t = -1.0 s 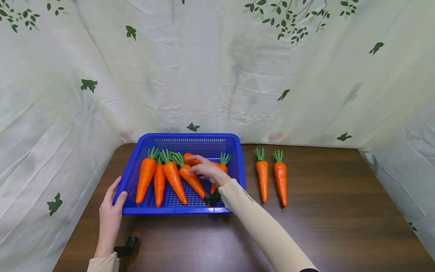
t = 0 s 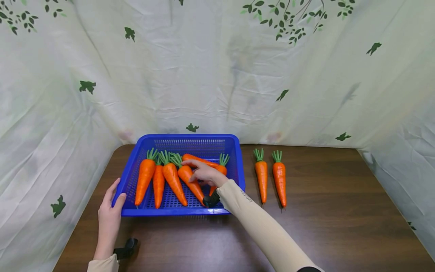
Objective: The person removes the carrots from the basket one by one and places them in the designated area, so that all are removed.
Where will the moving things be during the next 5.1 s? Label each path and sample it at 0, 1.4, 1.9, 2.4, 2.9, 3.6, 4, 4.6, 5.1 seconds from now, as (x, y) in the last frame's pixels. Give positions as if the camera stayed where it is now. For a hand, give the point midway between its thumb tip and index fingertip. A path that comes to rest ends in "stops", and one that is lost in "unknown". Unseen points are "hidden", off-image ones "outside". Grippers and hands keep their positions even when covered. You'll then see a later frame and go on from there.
orange carrot with green top: (190, 181) (199, 159) (210, 158) (225, 159) (240, 162) (259, 165) (271, 166) (287, 168) (294, 172)
right hand: (179, 172) (191, 146) (204, 145) (220, 146) (235, 148) (254, 153) (267, 154) (284, 156) (291, 159)

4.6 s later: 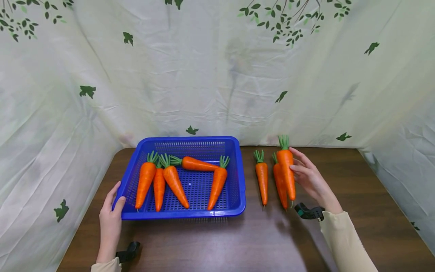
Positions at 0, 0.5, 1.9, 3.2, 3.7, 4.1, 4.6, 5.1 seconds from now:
orange carrot with green top: (287, 169) (294, 173) (296, 178) stops
right hand: (283, 157) (291, 160) (290, 167) (291, 168) (294, 167) (296, 165) (297, 159) (286, 152)

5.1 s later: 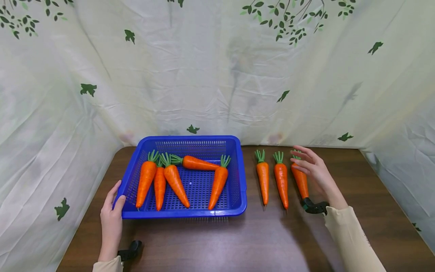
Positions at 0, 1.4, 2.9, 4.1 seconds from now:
orange carrot with green top: (219, 184) (219, 184) (217, 183) (212, 177)
right hand: (287, 152) (226, 156) (204, 176) (203, 175)

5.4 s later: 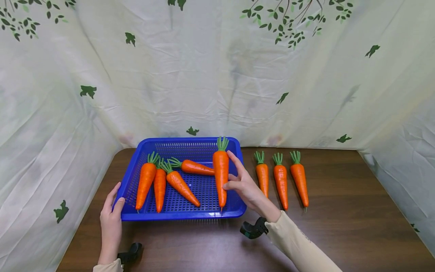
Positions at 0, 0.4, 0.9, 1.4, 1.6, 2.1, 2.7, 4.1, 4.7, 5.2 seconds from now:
orange carrot with green top: (221, 174) (230, 171) (244, 171) (258, 172) (263, 172) (283, 176) (300, 180) (323, 185) (319, 183) (319, 182)
right hand: (219, 168) (229, 164) (242, 164) (257, 164) (263, 164) (282, 168) (298, 169) (319, 174) (314, 171) (312, 172)

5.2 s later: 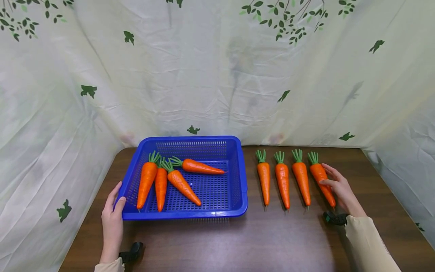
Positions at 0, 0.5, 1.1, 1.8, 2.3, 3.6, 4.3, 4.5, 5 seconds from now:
right hand: (314, 171) (316, 173) (318, 171) (321, 165) (312, 161) (240, 151) (203, 156) (193, 161) (180, 164)

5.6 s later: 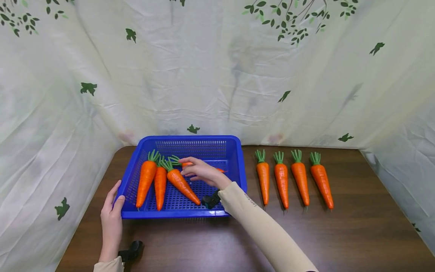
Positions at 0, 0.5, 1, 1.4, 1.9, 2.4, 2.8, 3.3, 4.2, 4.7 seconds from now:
orange carrot with green top: (180, 184) (180, 183) (179, 185) (178, 187) (175, 186) (171, 177) (173, 174) (192, 171) (219, 175) (231, 179)
right hand: (174, 167) (171, 172) (168, 180) (167, 182) (167, 183) (163, 171) (166, 166) (186, 160) (212, 163) (225, 166)

